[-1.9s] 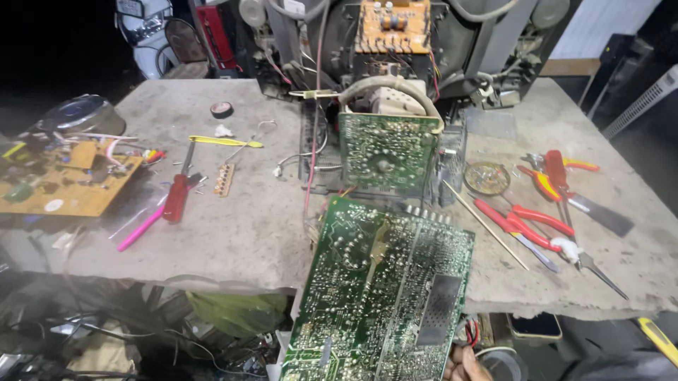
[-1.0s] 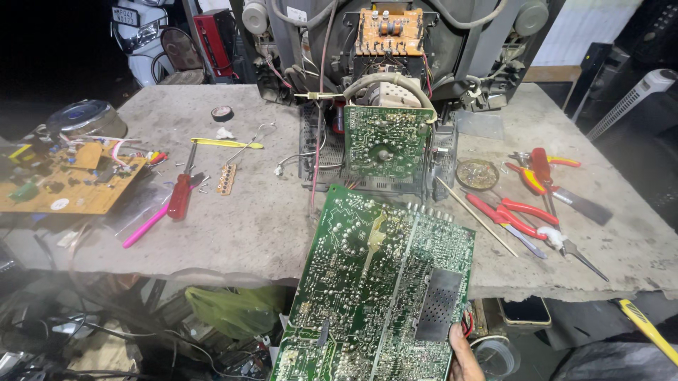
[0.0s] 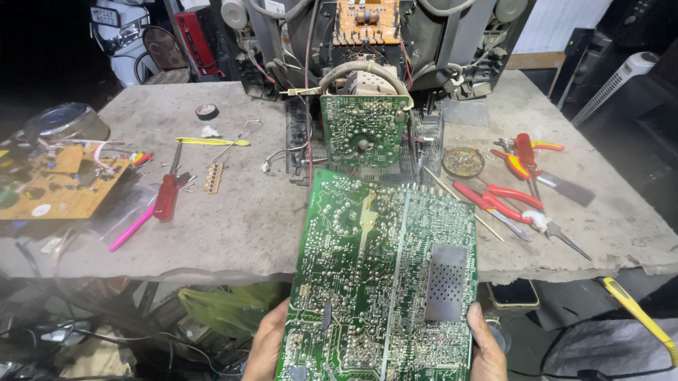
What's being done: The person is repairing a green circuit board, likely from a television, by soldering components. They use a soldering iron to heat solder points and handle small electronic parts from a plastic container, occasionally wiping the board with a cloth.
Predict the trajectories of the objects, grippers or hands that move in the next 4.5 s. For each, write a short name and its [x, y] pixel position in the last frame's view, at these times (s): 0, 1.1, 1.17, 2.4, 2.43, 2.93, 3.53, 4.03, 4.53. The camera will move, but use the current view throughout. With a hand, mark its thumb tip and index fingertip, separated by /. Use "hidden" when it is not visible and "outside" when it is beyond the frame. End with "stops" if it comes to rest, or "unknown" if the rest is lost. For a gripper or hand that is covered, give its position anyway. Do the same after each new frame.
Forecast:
large green circuit board: [383, 284] [317, 237] [313, 240] [215, 243] stops
left hand: [295, 309]/[315, 298] [174, 273]/[178, 253] [167, 260]/[172, 240] [107, 260]/[69, 241] [118, 291]/[81, 270] outside outside outside outside
right hand: [476, 303]/[447, 283] [390, 316]/[376, 290] [381, 319]/[369, 289] [364, 331]/[364, 327] [370, 323]/[370, 320] [234, 340]/[226, 335] outside outside outside/[191, 373]

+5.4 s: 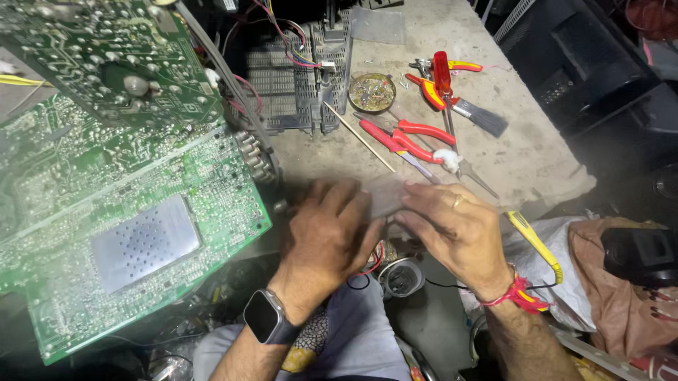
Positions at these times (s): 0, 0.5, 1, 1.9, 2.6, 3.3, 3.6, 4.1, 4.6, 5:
small clear plastic parts box with hinged lid: [386, 197] [390, 205] [383, 205] [389, 190] [382, 183] [373, 184] [377, 183] [382, 183] [379, 181] [375, 181]
left hand: [374, 227]/[365, 199] [384, 240]/[373, 202] [377, 240]/[342, 156] [378, 236]/[375, 146] [361, 218]/[366, 137] [360, 219]/[354, 136] [362, 219]/[357, 137] [366, 220]/[361, 140] [365, 221]/[359, 142] [363, 220]/[354, 142]
right hand: [403, 218]/[407, 198] [407, 237]/[405, 208] [421, 171]/[425, 160] [404, 220]/[416, 210] [399, 208]/[412, 205] [389, 219]/[375, 203] [389, 218]/[379, 201] [384, 208]/[389, 205] [385, 204]/[393, 201] [390, 213]/[392, 204]

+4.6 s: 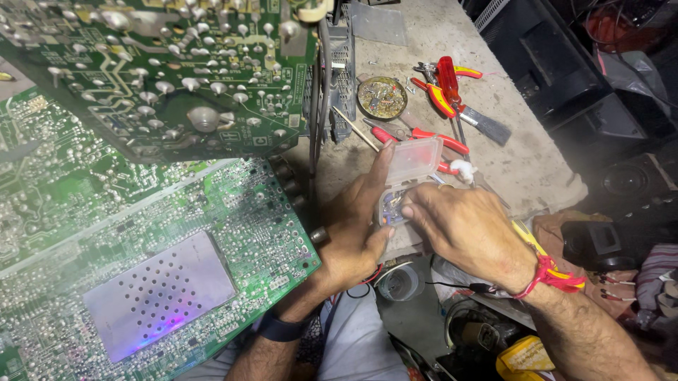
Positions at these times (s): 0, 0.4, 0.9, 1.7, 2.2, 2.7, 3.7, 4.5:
small clear plastic parts box with hinged lid: [408, 190] [402, 190] [405, 189] [407, 190] [408, 190] [414, 188] [417, 184] [418, 174]
right hand: [408, 212]/[414, 208] [416, 222]/[414, 211] [423, 228]/[408, 211] [407, 242]/[405, 215] [403, 235]/[401, 215] [408, 233]/[399, 213] [404, 233]/[402, 214] [408, 221]/[409, 209]

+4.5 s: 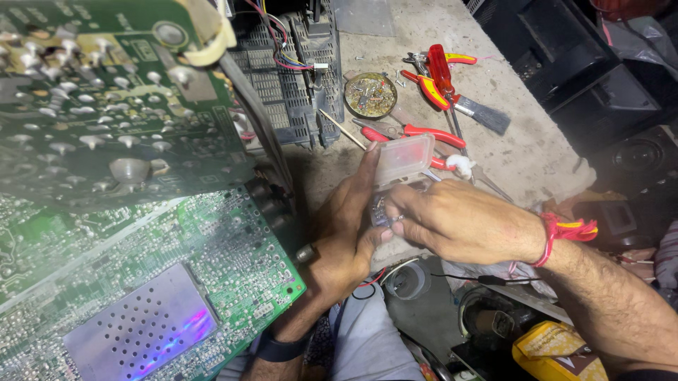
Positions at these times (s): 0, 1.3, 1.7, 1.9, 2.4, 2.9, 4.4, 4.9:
tiny electronic component with wire leads: [390, 220] [403, 195] [408, 201] [410, 203] [412, 214] [417, 222] stops
left hand: [390, 235]/[371, 149] [395, 198]/[387, 196] [397, 206]/[391, 202] [398, 210]/[390, 204] [407, 222]/[401, 208] [398, 235]/[412, 217] [406, 242]/[413, 224] [405, 239]/[415, 219]
right hand: [398, 229]/[399, 216] [414, 188]/[401, 187] [424, 202]/[417, 191] [426, 202]/[424, 191] [421, 211]/[424, 183] [428, 220]/[427, 210] [424, 221]/[418, 218] [427, 221]/[419, 217]

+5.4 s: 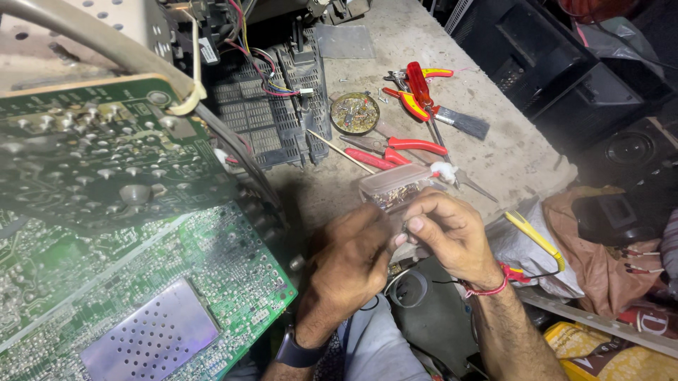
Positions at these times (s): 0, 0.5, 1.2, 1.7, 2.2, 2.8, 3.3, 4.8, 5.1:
left hand: [395, 242]/[399, 227] [398, 237]/[396, 227] [395, 238]/[389, 237] stops

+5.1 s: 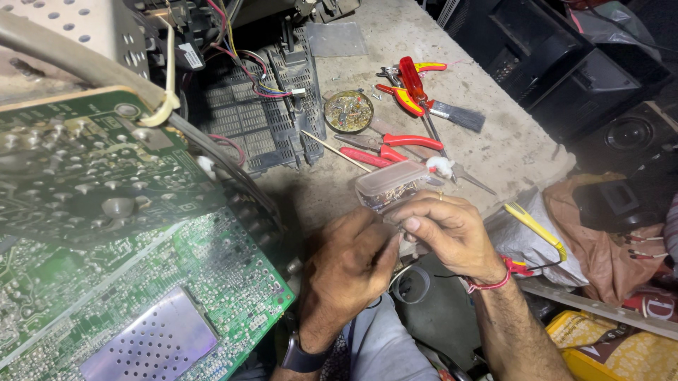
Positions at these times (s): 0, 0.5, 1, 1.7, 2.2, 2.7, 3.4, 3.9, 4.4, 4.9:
tiny electronic component with wire leads: [400, 226] [401, 227] [401, 228] [397, 228] [401, 226] [398, 228] [397, 229] [398, 232] [378, 228] [384, 223]
left hand: [398, 241]/[391, 236] [397, 243]/[391, 236] [397, 241]/[390, 237] [399, 240]/[389, 237] [397, 239]/[389, 234] [397, 238]/[391, 229] [398, 241]/[389, 237] [397, 247]/[390, 240] [383, 233]/[377, 233] [380, 237]/[373, 231]
right hand: [407, 220]/[398, 218] [408, 220]/[397, 218] [408, 221]/[397, 219] [403, 223]/[396, 218] [415, 219]/[396, 217] [408, 231]/[399, 219] [406, 231]/[405, 222] [412, 233]/[407, 222] [353, 78]/[354, 77] [341, 92]/[348, 93]

